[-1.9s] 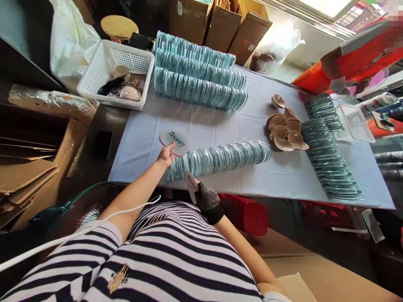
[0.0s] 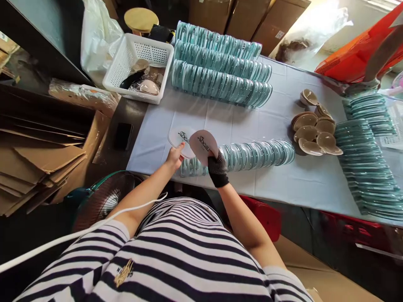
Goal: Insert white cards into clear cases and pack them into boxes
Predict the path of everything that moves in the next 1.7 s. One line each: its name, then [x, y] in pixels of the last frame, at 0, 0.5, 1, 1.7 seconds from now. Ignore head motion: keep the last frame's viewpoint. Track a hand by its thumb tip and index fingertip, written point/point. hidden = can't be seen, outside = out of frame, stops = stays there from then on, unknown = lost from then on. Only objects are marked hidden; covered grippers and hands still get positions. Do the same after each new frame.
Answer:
white oval card: [203, 146] [190, 180] [188, 164] hidden
left hand: [185, 143]/[184, 140] [179, 139]/[178, 134] [179, 137]/[178, 135] [175, 142]/[177, 141]
right hand: [209, 157]/[208, 152] [193, 180]/[191, 170] [191, 170]/[191, 170] unknown

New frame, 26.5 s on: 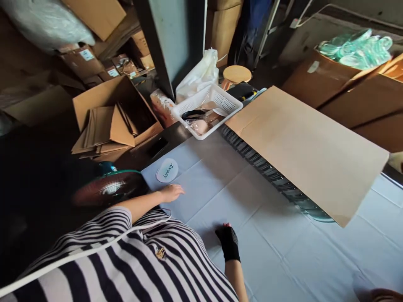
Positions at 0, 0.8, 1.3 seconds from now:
left hand: [179, 194]/[184, 195] [190, 250]/[192, 252] [185, 290]/[189, 289]

